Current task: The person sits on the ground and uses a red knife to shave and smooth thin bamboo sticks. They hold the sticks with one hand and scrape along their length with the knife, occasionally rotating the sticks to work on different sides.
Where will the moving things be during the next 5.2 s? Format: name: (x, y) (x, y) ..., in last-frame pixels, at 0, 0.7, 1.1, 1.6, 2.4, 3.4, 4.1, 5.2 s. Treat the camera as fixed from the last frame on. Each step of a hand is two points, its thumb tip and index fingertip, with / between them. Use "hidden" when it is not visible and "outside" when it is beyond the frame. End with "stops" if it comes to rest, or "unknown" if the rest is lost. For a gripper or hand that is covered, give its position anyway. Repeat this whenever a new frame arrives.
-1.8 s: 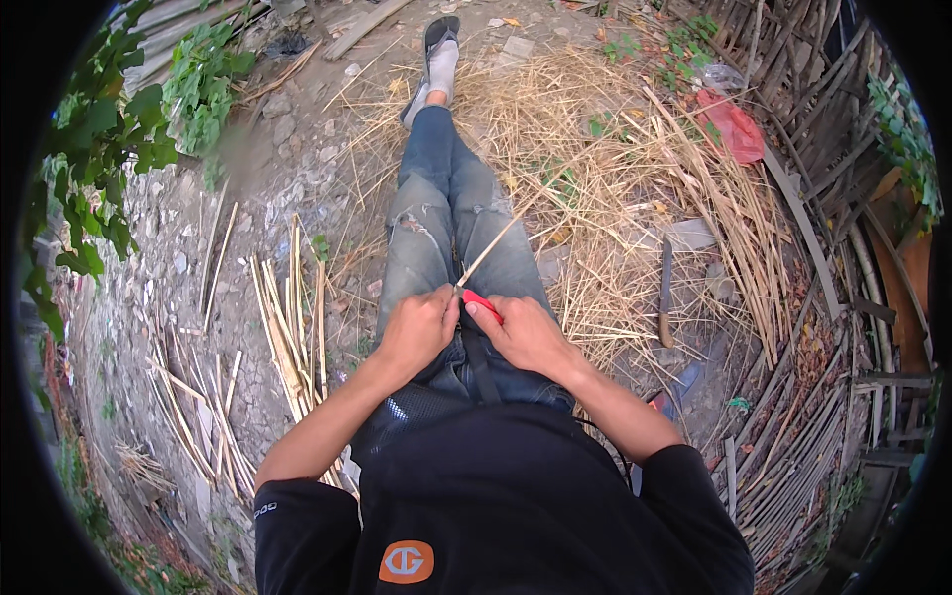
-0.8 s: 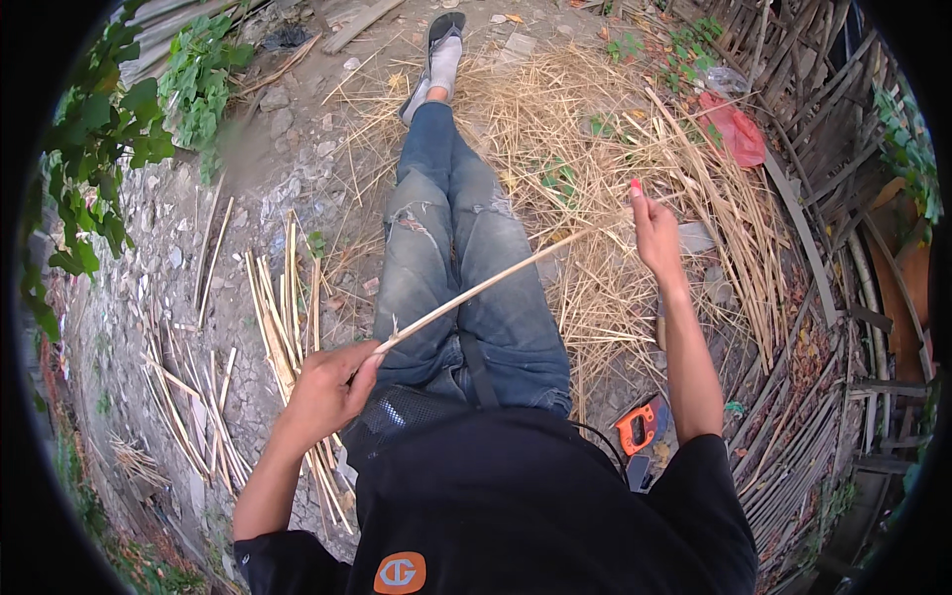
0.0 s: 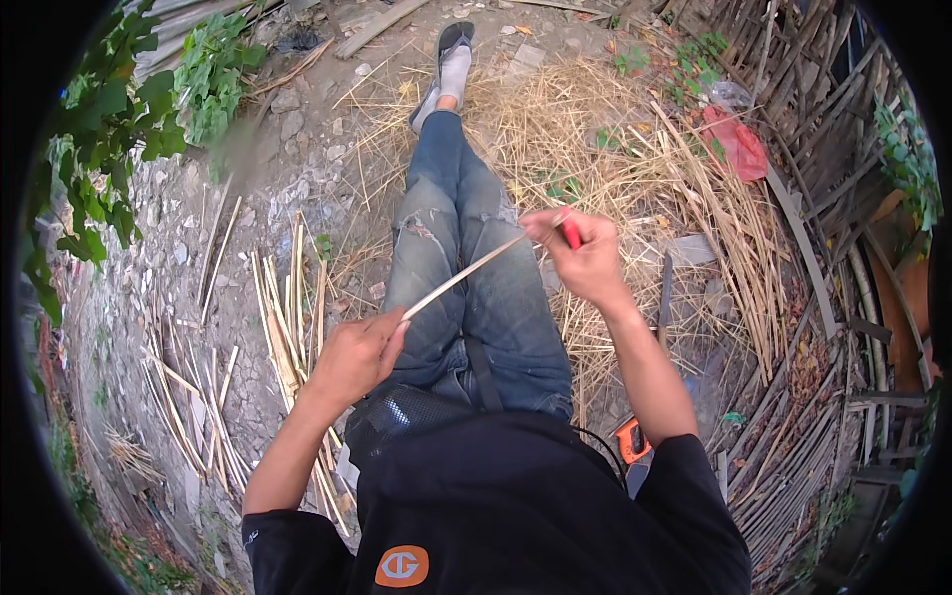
long thin bamboo stick: (483, 260) (493, 248) (520, 210) (567, 172) (544, 162) (413, 232) (530, 263) (329, 140)
red utility knife: (571, 234) (745, 187) (631, 197) (561, 192) (513, 231) (734, 230) (552, 270) (651, 231)
left hand: (398, 329)/(400, 312) (326, 355)/(326, 349) (388, 345)/(385, 336) (455, 308)/(462, 297) (446, 271)/(453, 267) (279, 361)/(291, 370) (313, 377)/(318, 382) (296, 264)/(312, 256)
right hand: (533, 230)/(526, 218) (721, 173)/(716, 188) (609, 176)/(599, 189) (534, 171)/(522, 173) (495, 240)/(520, 247) (726, 221)/(731, 237) (545, 267)/(556, 291) (630, 222)/(629, 236)

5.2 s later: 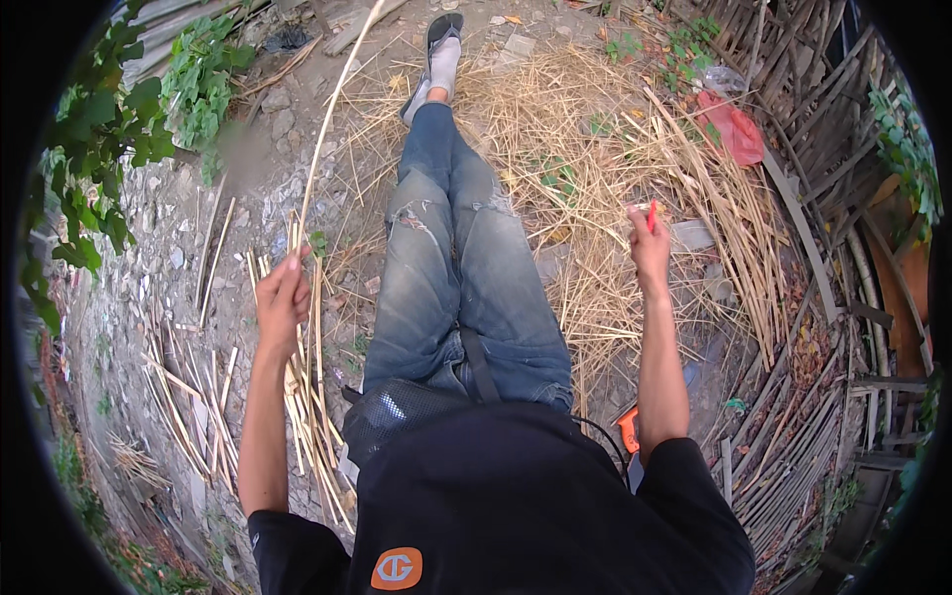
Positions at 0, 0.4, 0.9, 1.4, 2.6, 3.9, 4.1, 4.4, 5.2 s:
long thin bamboo stick: (323, 134) (448, 60) (513, 95) (459, 242) (538, 208) (494, 229) (463, 292) (431, 293) (490, 232)
red utility knife: (652, 219) (530, 232) (551, 245) (642, 275) (513, 272) (523, 237) (621, 193) (737, 221) (498, 260)
left hand: (293, 260)/(308, 251) (458, 103)/(480, 95) (515, 181)/(509, 151) (418, 229)/(429, 178) (487, 271)/(491, 261) (448, 291)/(451, 274) (423, 334)/(425, 309) (346, 362)/(354, 346) (453, 275)/(449, 281)
right hand: (630, 209)/(629, 223) (478, 234)/(493, 200) (523, 237)/(527, 209) (652, 279)/(632, 260) (502, 274)/(529, 278) (517, 240)/(536, 248) (618, 186)/(623, 202) (731, 208)/(723, 219) (487, 262)/(512, 265)

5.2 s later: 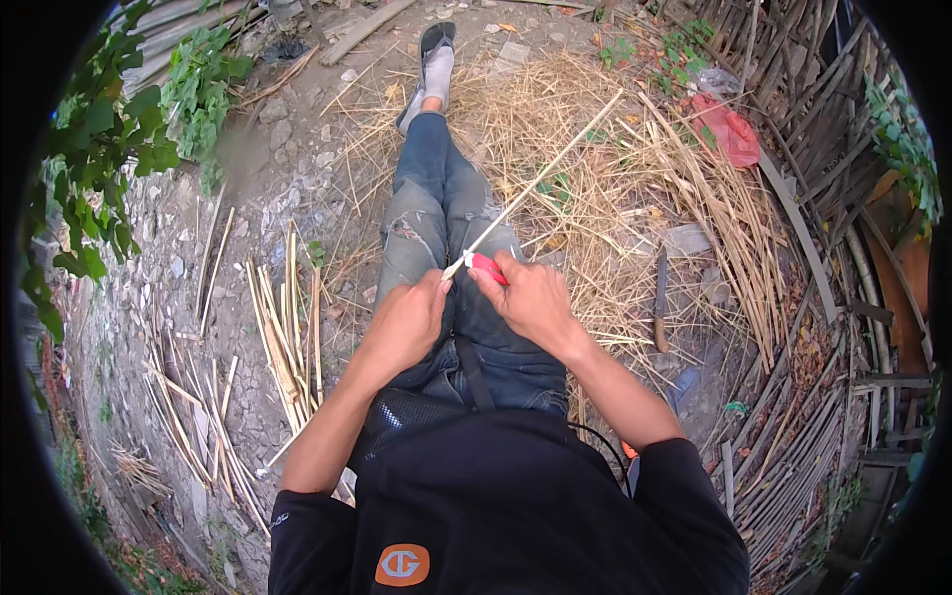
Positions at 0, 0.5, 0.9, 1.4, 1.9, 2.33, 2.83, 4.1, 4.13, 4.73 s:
long thin bamboo stick: (479, 241) (416, 272) (485, 234) (454, 273) (471, 276) (451, 326) (408, 302) (482, 233) stops
red utility knife: (488, 268) (679, 203) (479, 278) (531, 250) (482, 300) (639, 215) (703, 230) (642, 479) (642, 481) (660, 467)
left hand: (443, 284)/(439, 290) (354, 343)/(361, 343) (447, 286)/(441, 285) (408, 324)/(405, 323) (440, 316)/(432, 319) (369, 385)/(362, 387) (307, 393)/(310, 395) (429, 274)/(434, 261) stops
right hand: (477, 270)/(502, 272) (676, 200)/(666, 227) (465, 282)/(489, 284) (519, 253)/(536, 262) (466, 308)/(493, 303) (623, 213)/(623, 229) (696, 214)/(697, 232) (635, 471)/(642, 480) (635, 471)/(642, 479) (649, 460)/(653, 471)

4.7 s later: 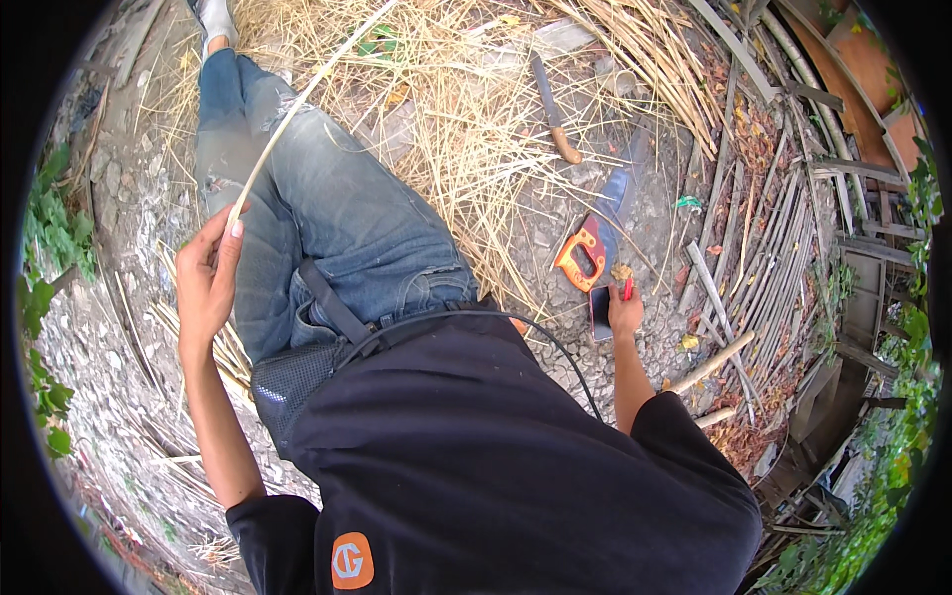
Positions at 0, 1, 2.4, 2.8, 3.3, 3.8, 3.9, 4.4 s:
right hand: (611, 285)/(621, 294) (608, 301)/(615, 306) (609, 307)/(617, 299) (610, 304)/(616, 299) (609, 303)/(617, 297) (606, 306)/(616, 298) (606, 306)/(615, 298) (600, 326)/(617, 297)

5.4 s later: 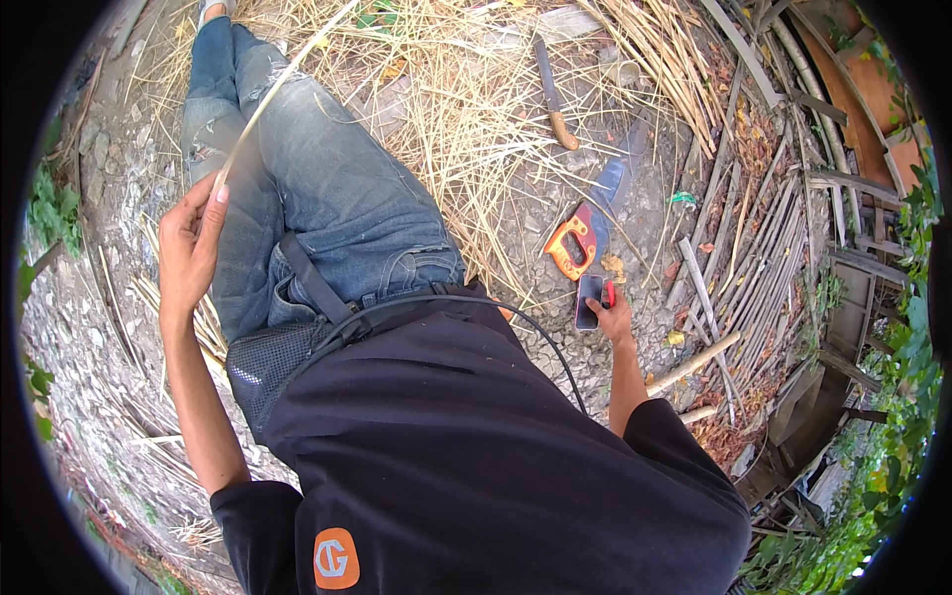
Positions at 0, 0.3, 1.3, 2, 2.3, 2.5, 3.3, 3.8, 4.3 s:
long thin bamboo stick: (254, 116) (256, 110) (254, 114) (302, 77) outside outside hidden hidden hidden
red utility knife: (610, 293) (616, 280) (614, 294) (627, 272) (538, 112) (339, 62) hidden hidden hidden
left hand: (222, 191)/(224, 172) (218, 186)/(226, 165) (219, 190)/(225, 170) (238, 185)/(246, 168) (237, 142)/(259, 121) (243, 136)/(260, 111) (104, 211)/(115, 156) unknown
right hand: (588, 299)/(604, 287) (602, 275)/(607, 288) (593, 300)/(604, 289) (601, 274)/(608, 261) (482, 114)/(488, 96) (265, 103)/(272, 65) unknown

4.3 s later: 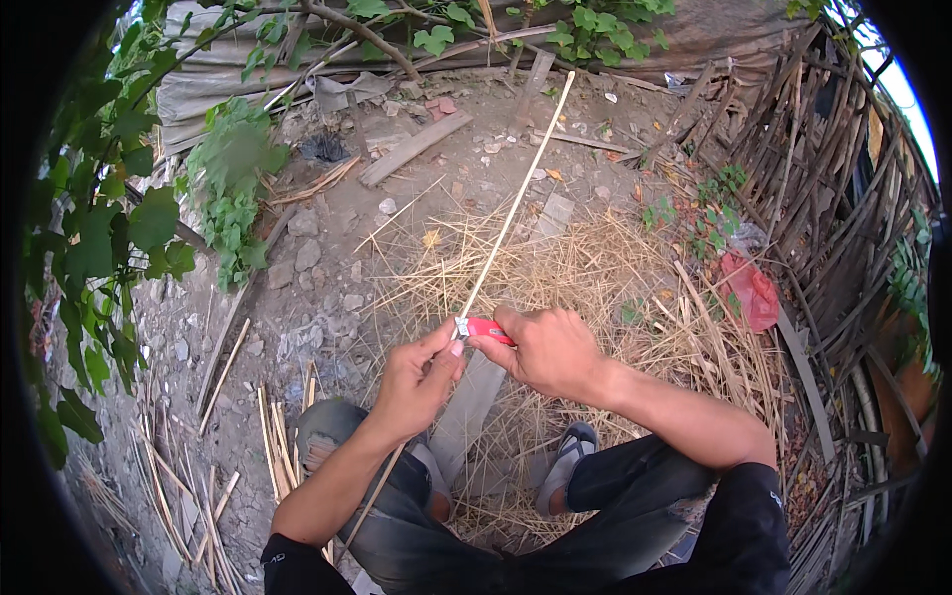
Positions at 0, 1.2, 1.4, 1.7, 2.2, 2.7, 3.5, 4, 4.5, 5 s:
long thin bamboo stick: (473, 297) (505, 318) (491, 324) (524, 352) (535, 353) (513, 346) (541, 333) (539, 335) (533, 331) (525, 335)
red utility knife: (489, 330) (508, 371) (508, 347) (634, 225) (667, 256) (554, 316) (599, 278) (599, 282) (544, 344) (537, 347)
left hand: (459, 344)/(466, 317) (472, 392)/(476, 358) (467, 391)/(469, 356) (460, 438)/(468, 407) (447, 448)/(468, 425) (459, 425)/(483, 401) (468, 443)/(471, 418) (472, 441)/(476, 414) (469, 440)/(471, 411) (467, 435)/(474, 405)
right hand: (479, 341)/(512, 334) (501, 382)/(527, 379) (497, 361)/(524, 357) (631, 224)/(630, 250) (655, 228)/(634, 251) (526, 321)/(536, 341) (588, 276)/(598, 299) (580, 293)/(593, 321) (536, 342)/(542, 364) (526, 350)/(534, 366)

